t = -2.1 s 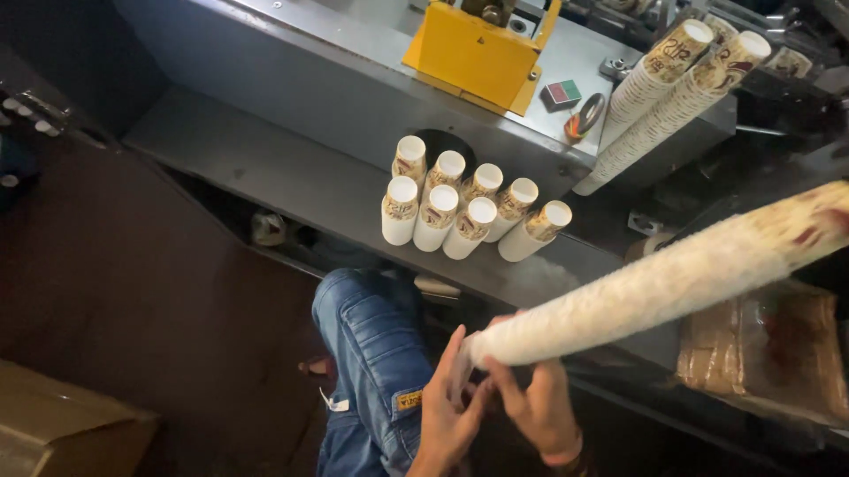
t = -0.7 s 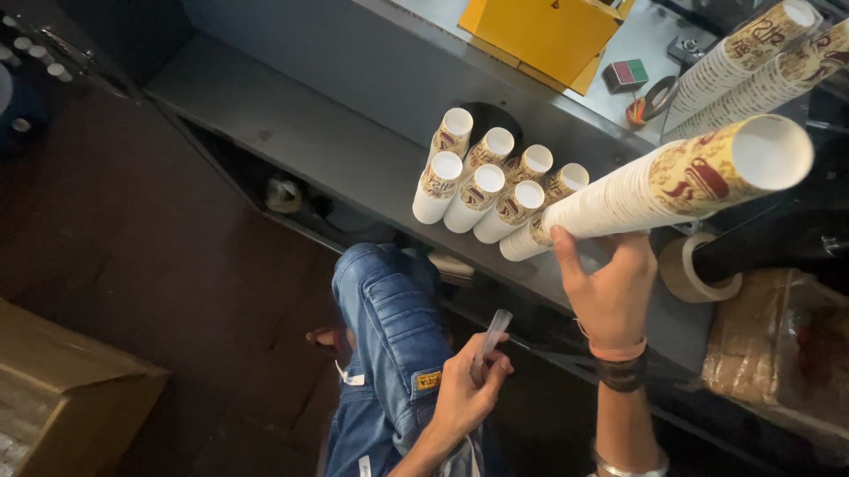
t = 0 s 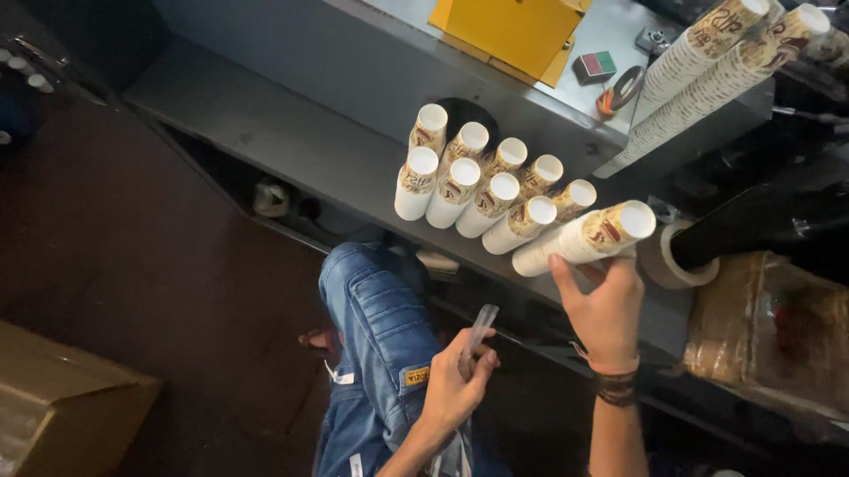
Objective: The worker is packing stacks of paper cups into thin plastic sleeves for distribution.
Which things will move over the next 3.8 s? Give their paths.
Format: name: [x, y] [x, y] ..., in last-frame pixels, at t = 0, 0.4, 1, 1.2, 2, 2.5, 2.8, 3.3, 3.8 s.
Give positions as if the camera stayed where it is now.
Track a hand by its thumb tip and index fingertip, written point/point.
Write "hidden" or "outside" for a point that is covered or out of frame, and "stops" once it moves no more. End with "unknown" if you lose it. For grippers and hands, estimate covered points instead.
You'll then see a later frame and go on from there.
stack of printed paper cups: [586, 238] [596, 224] [646, 255] [613, 252] [646, 220] stops
stack of printed paper cups: hidden [534, 253] [556, 240] stops
clear plastic sleeve: [478, 338] [480, 339] [481, 338] [482, 337] [483, 365] [454, 353] [454, 363] [437, 370] [482, 414]
left hand: [491, 354]/[492, 333] [494, 354]/[495, 333] [495, 352]/[495, 331] [498, 352]/[497, 330] [476, 357]/[475, 372] [436, 340]/[460, 360] [463, 345]/[469, 345] [451, 377]/[448, 384] [485, 389]/[478, 399]
right hand: [554, 257]/[588, 235] [555, 251]/[586, 228] [602, 261]/[670, 230] [572, 266]/[602, 257] [498, 345]/[494, 339] [480, 348]/[478, 355] [494, 341]/[471, 337] [493, 351]/[488, 379] [525, 389]/[518, 384]

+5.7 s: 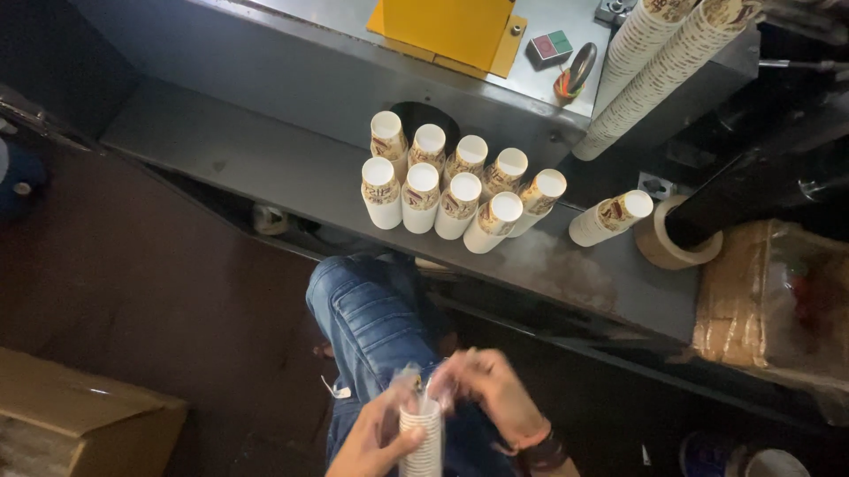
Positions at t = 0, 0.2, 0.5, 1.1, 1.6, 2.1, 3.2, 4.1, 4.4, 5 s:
stack of printed paper cups: [494, 223] [494, 223] [494, 223] [494, 223] [494, 223] [494, 223] [494, 223] [411, 435] [391, 429] hidden
stack of printed paper cups: [421, 437] [435, 438] [280, 457] hidden hidden hidden hidden hidden hidden hidden
clear plastic sleeve: [418, 421] [430, 420] [266, 454] hidden hidden hidden hidden hidden hidden hidden
clear plastic sleeve: hidden hidden hidden [409, 384] [413, 408] [419, 419] [440, 310] [419, 426] [399, 413] hidden
left hand: [415, 425]/[420, 414] [429, 431]/[436, 423] outside/[333, 454] [403, 410]/[386, 351] [396, 378]/[411, 392] [418, 387]/[425, 385] [477, 272]/[484, 270] [446, 372]/[442, 377] [396, 426]/[396, 394] unknown
right hand: [443, 384]/[425, 402] [475, 346]/[445, 357] [402, 414]/[391, 395] [406, 399]/[404, 384] [430, 382]/[429, 388] [437, 367]/[422, 360] [514, 241]/[516, 239] [458, 411]/[432, 410] [419, 389]/[406, 408] [406, 391]/[407, 355]

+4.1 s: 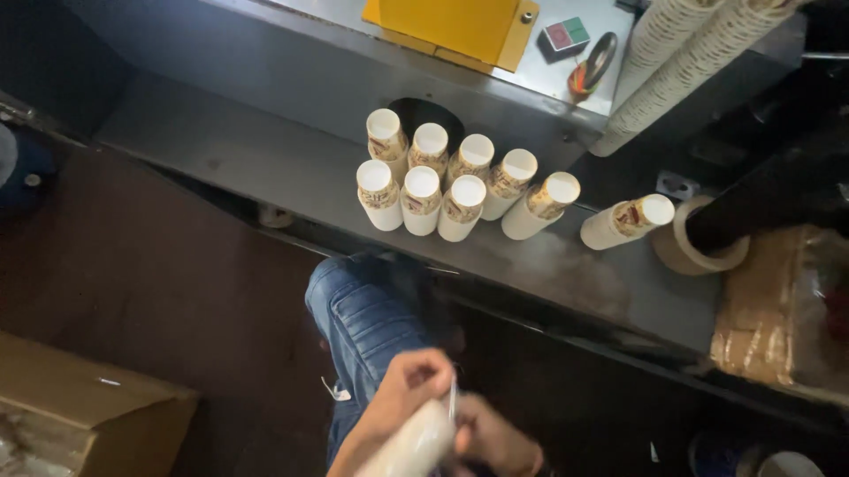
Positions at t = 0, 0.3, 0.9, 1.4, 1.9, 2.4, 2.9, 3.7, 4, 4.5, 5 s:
stack of printed paper cups: [626, 221] [626, 221] [626, 221] [631, 218] outside outside hidden hidden hidden hidden hidden
stack of printed paper cups: [414, 444] [394, 437] hidden hidden hidden hidden hidden hidden hidden hidden hidden
tall stack of printed paper cups: [683, 73] [683, 73] [683, 73] [683, 73] [683, 73] [744, 73] [776, 176] [690, 202] [724, 199] [725, 273] [688, 246]
clear plastic sleeve: [422, 435] [402, 420] hidden hidden hidden hidden hidden hidden hidden hidden hidden
left hand: [451, 379]/[446, 383] [399, 433]/[400, 399] unknown
right hand: [462, 421]/[436, 417] [422, 397]/[409, 415] [406, 405]/[408, 366] [602, 232]/[665, 199] outside [770, 24]/outside [674, 210]/[725, 171] [589, 245]/[627, 194] [612, 238]/[655, 182] [665, 279]/[709, 239] [620, 270]/[655, 238]

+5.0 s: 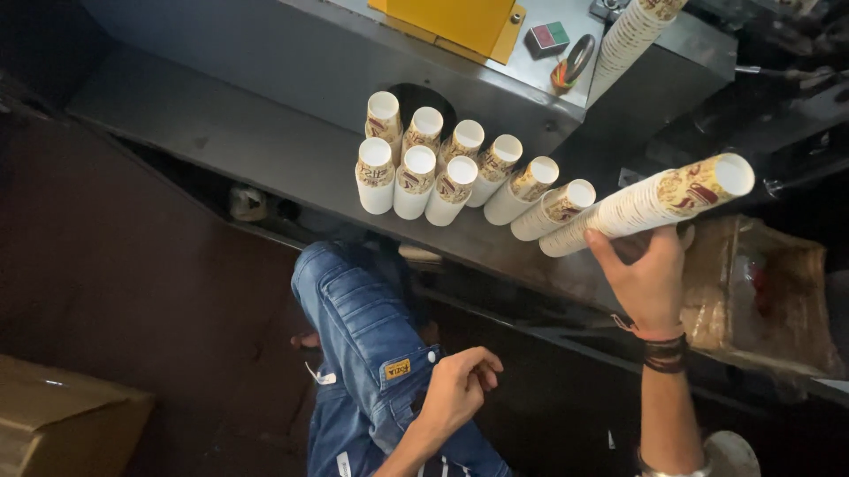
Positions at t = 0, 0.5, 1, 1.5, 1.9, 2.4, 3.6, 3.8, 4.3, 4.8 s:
tall stack of printed paper cups: [650, 203] [660, 197] [737, 227] [643, 244] [657, 246] [743, 264] [598, 194] stops
stack of printed paper cups: hidden [564, 242] [583, 226] stops
stack of printed paper cups: hidden hidden hidden [600, 259] [601, 261] [613, 257] [617, 258] [624, 266] [629, 287] [619, 287]
right hand: [590, 235]/[619, 209] [603, 231]/[637, 200] [656, 252]/[701, 218] [597, 264]/[625, 245] [620, 259]/[660, 226] [692, 270]/[755, 246] [605, 268]/[635, 253] [613, 278]/[635, 264] [600, 294]/[635, 289] [582, 298]/[621, 294]

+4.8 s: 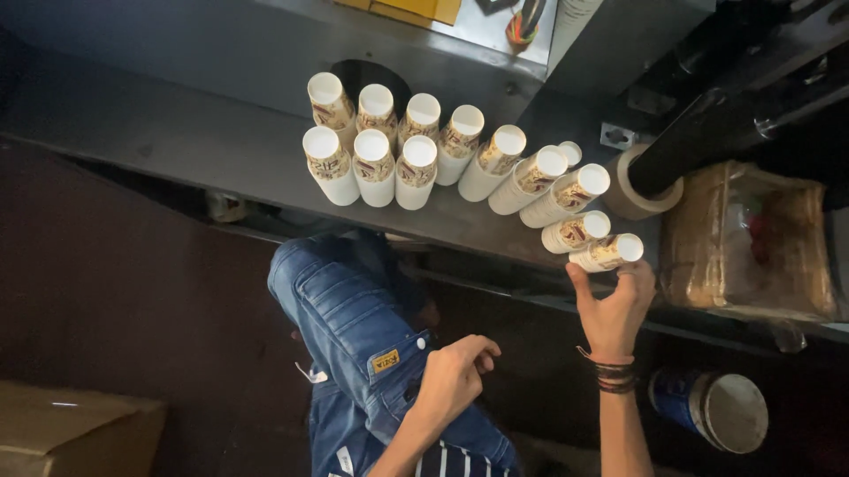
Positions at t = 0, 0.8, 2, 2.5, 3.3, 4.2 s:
stack of printed paper cups: [605, 253] [600, 245] [536, 232] [482, 207] stops
left hand: [470, 361]/[494, 350] [474, 366]/[496, 356] [459, 358]/[480, 342] [465, 356]/[483, 341] [472, 361]/[491, 347] [480, 391]/[441, 319]
right hand: [568, 268]/[608, 259] [567, 256]/[604, 235] [514, 247]/[567, 219] [494, 244]/[515, 216] [754, 264]/[747, 242] [469, 324]/[456, 323]

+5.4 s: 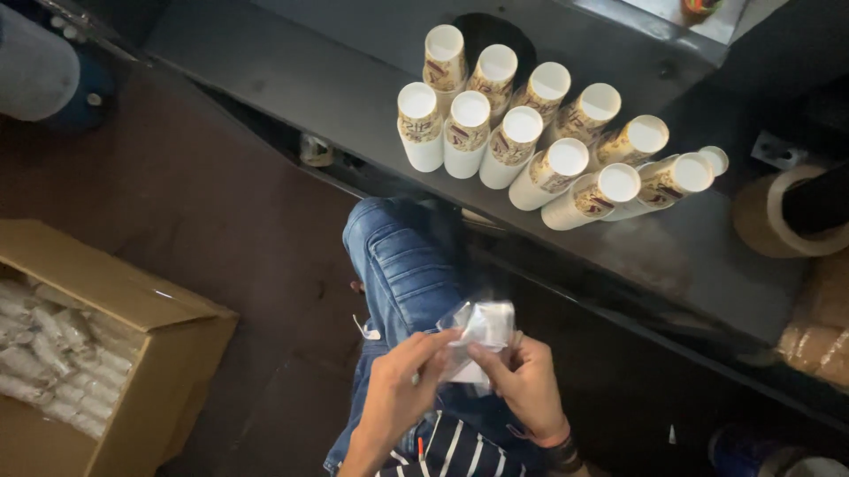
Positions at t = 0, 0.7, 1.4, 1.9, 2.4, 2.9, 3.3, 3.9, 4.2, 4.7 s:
bunch of clear plastic sleeves: [478, 339] [414, 373] [396, 375] [380, 353] [429, 338] [444, 369] [459, 363] [434, 354] [410, 354] [455, 367]
left hand: [455, 356]/[454, 329] [361, 316]/[365, 312] [407, 372]/[402, 342] [388, 355]/[389, 302] [416, 350]/[414, 360] [440, 379]/[441, 388] [438, 384]/[436, 389] [419, 346]/[416, 337] [423, 353]/[428, 350] [454, 376]/[452, 363]
right hand: [473, 351]/[472, 349] [446, 404]/[445, 398] [423, 437]/[417, 434] unknown

